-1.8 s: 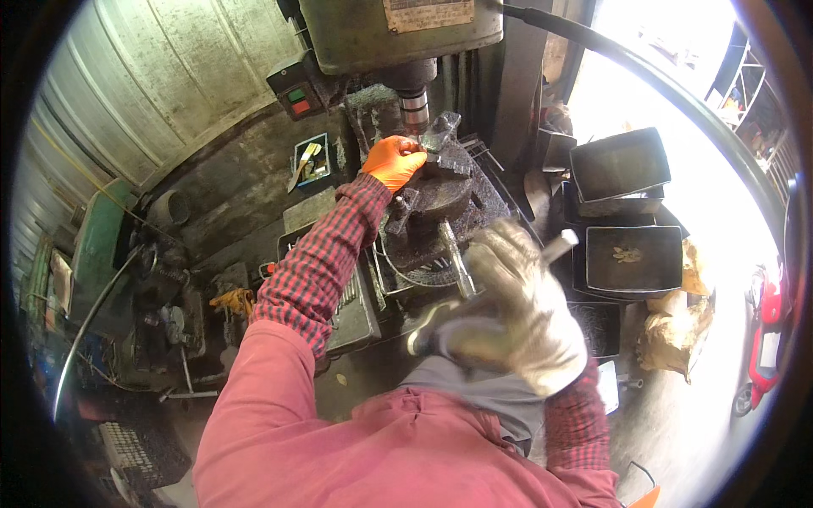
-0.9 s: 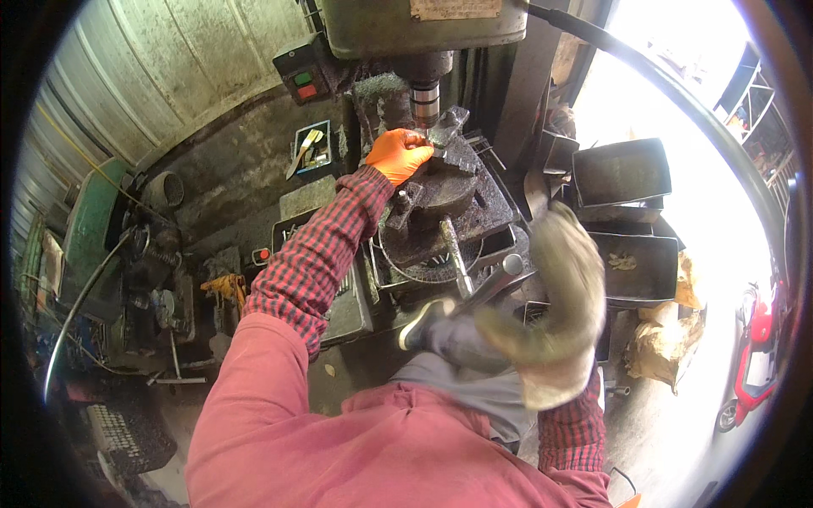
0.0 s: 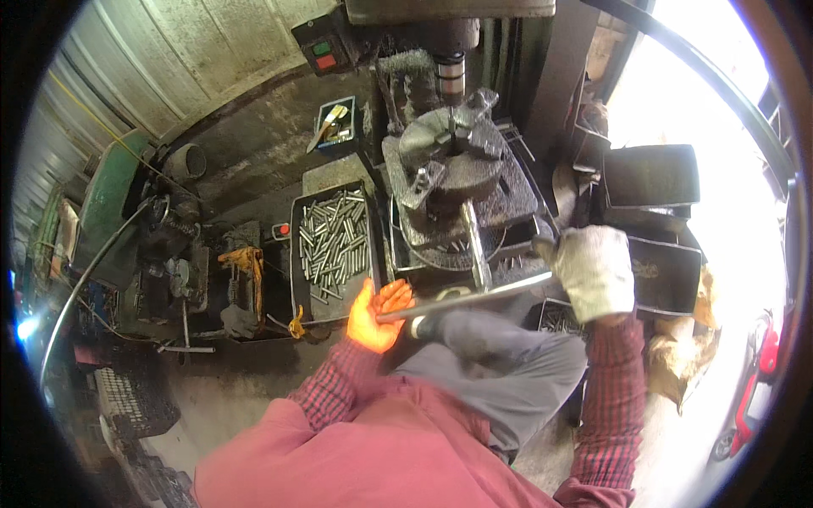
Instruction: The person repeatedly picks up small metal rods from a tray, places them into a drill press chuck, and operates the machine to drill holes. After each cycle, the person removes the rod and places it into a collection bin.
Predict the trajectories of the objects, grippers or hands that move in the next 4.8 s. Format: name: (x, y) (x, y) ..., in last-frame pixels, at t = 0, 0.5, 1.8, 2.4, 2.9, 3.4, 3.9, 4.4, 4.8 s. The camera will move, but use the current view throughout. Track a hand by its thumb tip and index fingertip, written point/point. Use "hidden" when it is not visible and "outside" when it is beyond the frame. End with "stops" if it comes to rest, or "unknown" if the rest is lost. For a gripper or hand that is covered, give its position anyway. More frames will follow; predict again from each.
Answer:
long steel drill press feed lever: (730, 95) (730, 95) (730, 95) (730, 95) (730, 95) hidden (723, 171) (705, 167) (693, 165)
small wooden-handled brush: (325, 127) (325, 127) (308, 170) (354, 117) (325, 128) stops
left hand: (363, 280)/(396, 284) (327, 178)/(303, 169) (286, 175)/(286, 170) (325, 130)/(327, 124) (320, 146)/(305, 138) (342, 279)/(326, 270) (357, 287)/(340, 282) (357, 292)/(344, 289) (357, 292)/(345, 290)

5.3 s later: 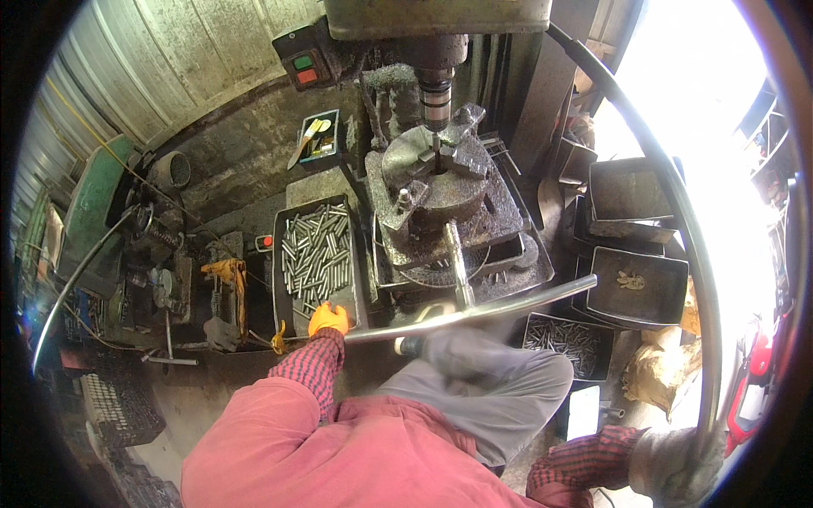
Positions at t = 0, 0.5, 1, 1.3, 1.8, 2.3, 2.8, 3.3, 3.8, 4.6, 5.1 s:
long steel drill press feed lever: (673, 188) (666, 188) (660, 188) (654, 190) (690, 240) (691, 246) (666, 206) (700, 202) (701, 202) (717, 189) (741, 184)

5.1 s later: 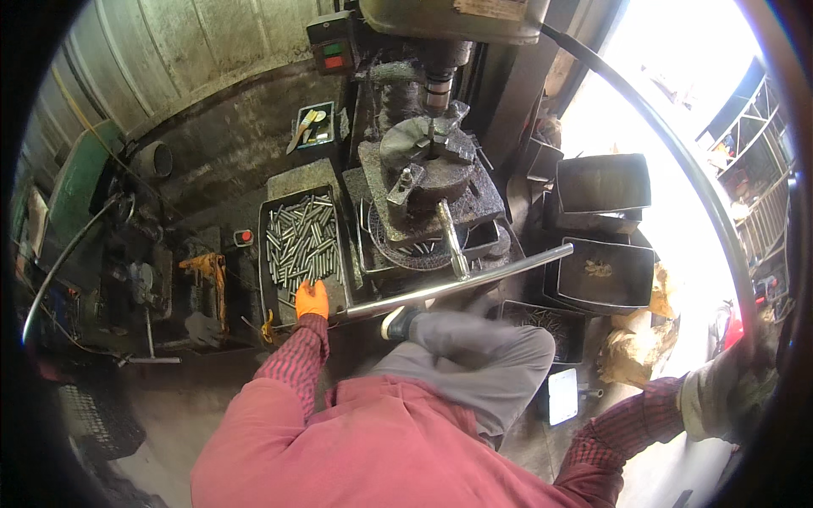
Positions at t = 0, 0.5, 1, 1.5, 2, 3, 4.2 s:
steel T-handle chuck wrench: (465, 281) (466, 282) (463, 282) (451, 281) (479, 297) (463, 282) (482, 268)
long steel drill press feed lever: (696, 165) (709, 161) (688, 122) stops
small metal rod: hidden hidden hidden hidden (294, 266) (422, 118) (428, 128)
left hand: (320, 281)/(309, 280) (400, 322)/(397, 285) (399, 312)/(409, 291) (398, 322)/(387, 288) (300, 281)/(297, 275) (420, 122)/(420, 116) (434, 140)/(423, 134)
right hand: (753, 341)/(762, 355) (772, 319)/(776, 292) (594, 215)/(561, 212) (537, 204)/(491, 194) (475, 295)/(490, 269) (398, 317)/(409, 308) (451, 335)/(461, 264)

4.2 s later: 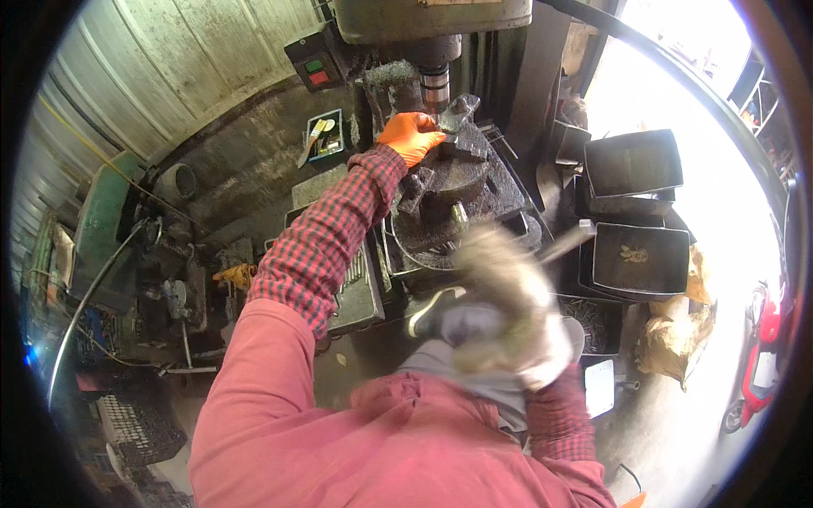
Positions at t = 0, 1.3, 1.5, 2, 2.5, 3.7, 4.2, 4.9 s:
small wooden-handled brush: (311, 142) (311, 142) (311, 142) (309, 142) (314, 139) (304, 133) (399, 129) (311, 138)
left hand: (445, 139)/(434, 133) (399, 299)/(398, 330) (382, 296)/(378, 317) (309, 157)/(303, 145) (303, 136)/(302, 135) (285, 143)/(284, 138) (366, 142)/(368, 130) (303, 151)/(298, 146)
right hand: (461, 349)/(470, 276) (524, 236)/(553, 240) (525, 234)/(554, 248) (528, 235)/(557, 246) (528, 234)/(556, 244) (530, 234)/(555, 246) (528, 234)/(553, 248) (744, 257)/(745, 233)

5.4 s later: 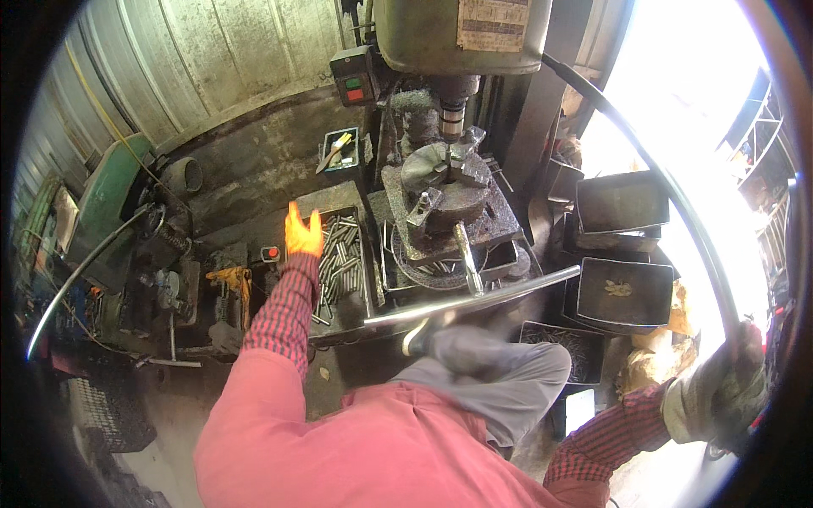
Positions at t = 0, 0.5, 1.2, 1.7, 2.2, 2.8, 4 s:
long steel drill press feed lever: (677, 193) (662, 202) (649, 193) (643, 201) (633, 204) (626, 205) (666, 196)
left hand: (317, 214)/(292, 203) (343, 326)/(332, 312) (343, 329)/(335, 315) (341, 328)/(333, 314) (339, 329)/(332, 316) (339, 330)/(331, 317) (344, 332)/(337, 320)
right hand: (746, 331)/(753, 339) (722, 443)/(718, 416) (710, 446)/(694, 432) (707, 436)/(694, 424) (690, 446)/(670, 430) (690, 426)/(673, 414) (733, 412)/(726, 379)

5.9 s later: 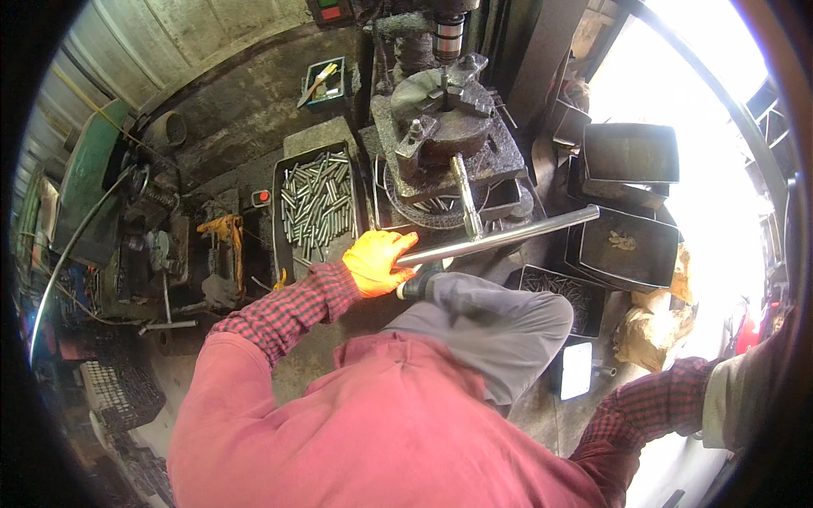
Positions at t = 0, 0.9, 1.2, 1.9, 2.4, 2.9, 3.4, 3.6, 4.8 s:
small metal rod: (445, 89) (445, 89) (445, 89) (445, 81) (431, 71) (361, 75) (437, 70) (438, 75) (444, 79)
left hand: (411, 273)/(414, 236) (430, 267)/(434, 253) (427, 98)/(416, 84) (450, 92)/(439, 89) (429, 74)/(429, 73) (363, 88)/(361, 77) (434, 73)/(435, 71) (435, 79)/(435, 78) (446, 91)/(438, 86)

